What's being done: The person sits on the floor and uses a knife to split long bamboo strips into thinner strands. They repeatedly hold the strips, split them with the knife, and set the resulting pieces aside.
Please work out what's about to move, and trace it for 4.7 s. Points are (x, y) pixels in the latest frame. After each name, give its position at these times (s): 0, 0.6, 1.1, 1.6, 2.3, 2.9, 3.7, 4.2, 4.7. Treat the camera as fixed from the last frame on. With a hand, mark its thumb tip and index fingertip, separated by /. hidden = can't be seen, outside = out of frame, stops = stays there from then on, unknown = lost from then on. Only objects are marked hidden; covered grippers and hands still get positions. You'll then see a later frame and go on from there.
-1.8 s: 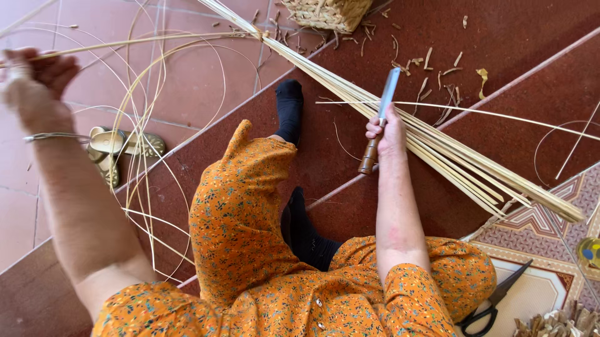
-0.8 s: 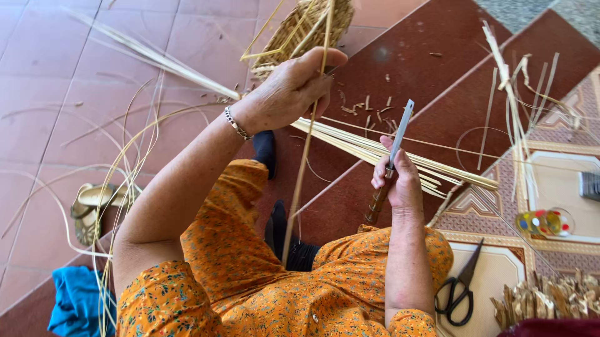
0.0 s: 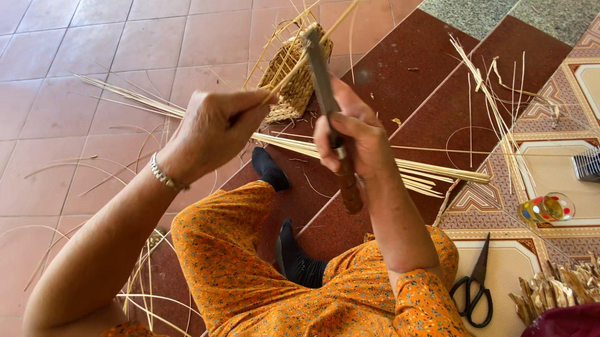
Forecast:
wooden-handled knife: (333, 122) (258, 163) (239, 125) (234, 156) (282, 147) (316, 91) (293, 135) (361, 122) (445, 157)
long bamboo strip: (289, 77) (236, 161) (204, 175) (205, 164) (214, 143) (234, 145) (318, 110) (311, 102) (342, 133)
left hand: (263, 108)/(270, 100) (202, 239)/(214, 228) (169, 293)/(184, 289) (194, 211)/(203, 202) (156, 243)/(157, 226) (48, 291)/(58, 298) (241, 139)/(224, 114) (220, 115)/(217, 116) (222, 129)/(217, 106)
right hand: (339, 116)/(317, 72) (250, 155)/(243, 143) (229, 119)/(224, 105) (222, 147)/(217, 137) (269, 109)/(245, 97) (315, 70)/(299, 66) (289, 122)/(277, 110) (365, 108)/(353, 92) (453, 140)/(440, 130)

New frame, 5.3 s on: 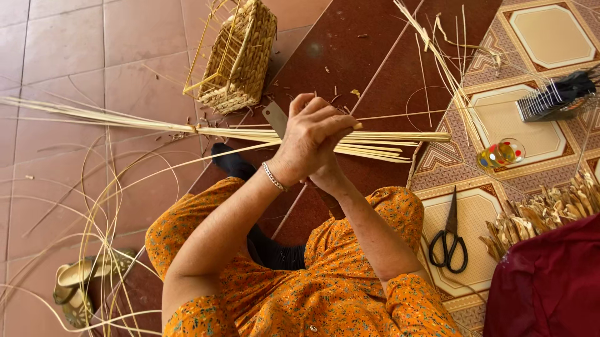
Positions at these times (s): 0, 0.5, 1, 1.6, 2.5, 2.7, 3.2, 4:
wooden-handled knife: (286, 131) (335, 236) (337, 206) (329, 202) (328, 205) (328, 205) (328, 202) (342, 196)
long bamboo strip: (202, 159) (157, 180) (151, 183) (165, 178) (165, 177) (165, 176) (165, 176) (177, 183)
left hand: (352, 128)/(357, 118) (273, 132)/(276, 125) (298, 173)/(301, 170) (309, 182)/(307, 182) (308, 186)/(306, 185) (310, 186)/(305, 186) (311, 187)/(304, 187) (320, 180)/(314, 182)
right hand: (291, 151)/(298, 128) (325, 222)/(327, 203) (342, 194)/(329, 174) (341, 196)/(314, 179) (340, 203)/(314, 182) (340, 203)/(314, 182) (338, 201)/(316, 184) (354, 189)/(322, 178)

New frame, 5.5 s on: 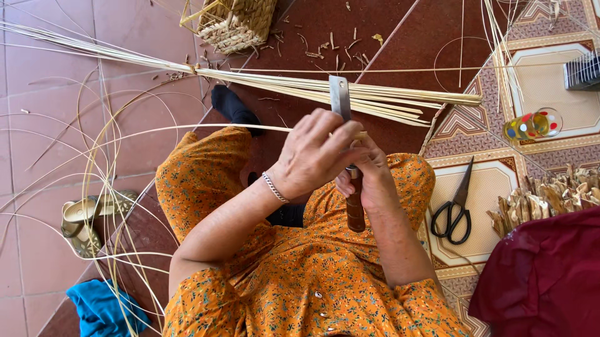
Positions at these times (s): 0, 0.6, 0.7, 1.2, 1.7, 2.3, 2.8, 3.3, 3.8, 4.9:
wooden-handled knife: (348, 153) (370, 129) (375, 127) (451, 108) (470, 100) (318, 118) (318, 98) (404, 74) (490, 59) (313, 89)
long bamboo strip: (202, 125) (201, 128) (196, 129) (253, 115) (267, 111) (280, 115) (230, 125) (288, 84) (277, 69) (302, 71)
left hand: (358, 155)/(355, 128) (280, 96)/(285, 93) (247, 92)/(256, 93) (36, 75)/(53, 73) (2, 43)/(25, 37) (165, 24)/outside (302, 57)/(299, 66) (142, 29)/(167, 33) outside (307, 52)/(277, 8)
right hand: (359, 149)/(343, 142) (387, 107)/(355, 109) (394, 107)/(363, 107) (476, 90)/(448, 84) (494, 102)/(460, 61) (323, 99)/(311, 101) (324, 78)/(314, 90) (428, 49)/(390, 59) (529, 34)/(487, 43) (310, 64)/(305, 74)

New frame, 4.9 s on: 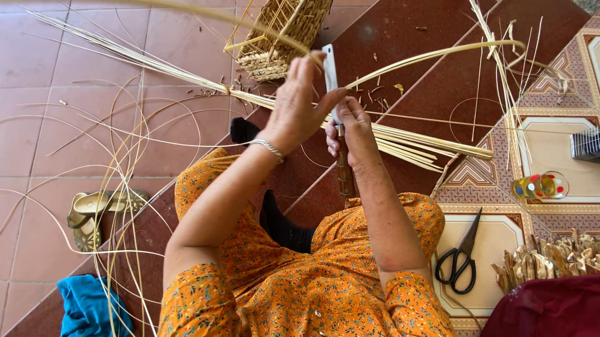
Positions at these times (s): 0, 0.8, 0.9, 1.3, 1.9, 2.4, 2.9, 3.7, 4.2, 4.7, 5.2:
wooden-handled knife: (338, 122) (429, 103) (447, 102) (510, 89) (331, 127) (355, 108) (435, 113) (449, 105) (468, 76) (477, 69) (514, 75)
long bamboo strip: (333, 105) (309, 82) (307, 80) (309, 66) (322, 113) (344, 101) (415, 102) (422, 87) (438, 57) (355, 58) (339, 88)
left hand: (341, 89)/(322, 50) (149, 39)/(170, 43) (119, 41)/(137, 39) (68, 48)/(80, 39) (159, 35)/(176, 24) (312, 58)/(326, 64) (347, 45)/(371, 56) (325, 33)/(348, 46) outside/(333, 20) (135, 7)/(159, 25) (126, 87)/(138, 94)
right hand: (340, 100)/(333, 108) (449, 81)/(418, 81) (470, 81)/(437, 81) (548, 78)/(514, 64) (339, 106)/(324, 112) (357, 91)/(348, 101) (438, 94)/(417, 105) (463, 83)/(432, 98) (504, 41)/(452, 50) (512, 36)/(467, 53) (549, 52)/(507, 61)

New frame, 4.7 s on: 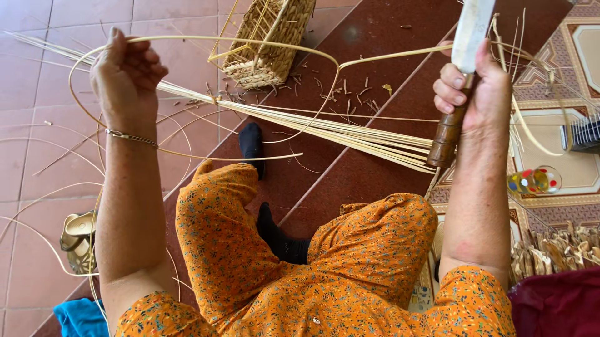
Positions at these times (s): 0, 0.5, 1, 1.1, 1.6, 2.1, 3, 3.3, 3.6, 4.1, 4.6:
wooden-handled knife: (462, 70) (500, 72) (403, 122) (378, 139) (333, 144) (316, 129) (370, 123) (396, 119) (425, 117) (434, 110) (303, 146)
long bamboo strip: (338, 67) (326, 95) (333, 121) (333, 128) (323, 132) (312, 112) (294, 114) (294, 116) (295, 119) (304, 111) (289, 124)
left hand: (110, 29)/(136, 45) (109, 106)/(122, 112) (118, 107)/(135, 111) (120, 106)/(136, 109) (155, 91)/(181, 90) (292, 92)/(300, 98) (182, 93)/(192, 97) (156, 105)/(166, 106) (118, 110)/(129, 109) (52, 106)/(65, 103) (76, 103)/(88, 99)
right hand: (495, 37)/(452, 55) (534, 48)/(492, 59) (418, 115)/(387, 102) (388, 128)/(366, 116) (336, 129)/(328, 136) (317, 115)/(315, 119) (382, 104)/(363, 111) (409, 101)/(391, 106) (439, 99)/(420, 104) (453, 93)/(427, 95) (306, 129)/(297, 130)

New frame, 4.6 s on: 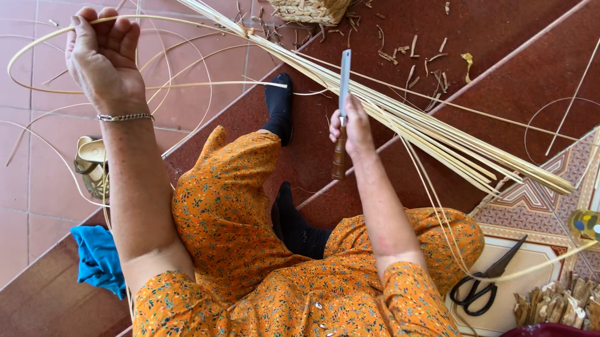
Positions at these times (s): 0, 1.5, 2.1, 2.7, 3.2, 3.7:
wooden-handled knife: (342, 116) (388, 108) (401, 119) (433, 115) (407, 116) (356, 198)
long bamboo strip: (333, 89) (336, 87) (342, 95) (368, 88) (366, 93) (341, 167)
left hand: (73, 19)/(89, 14) (189, 43)/(204, 51) (124, 45)/(138, 49) outside/(5, 52) (96, 6)/outside (292, 117)/(315, 119)
right hand: (350, 96)/(339, 95) (402, 85)/(381, 86) (412, 99)/(397, 98) (454, 97)/(434, 92) (417, 96)/(400, 110) (368, 187)/(343, 170)

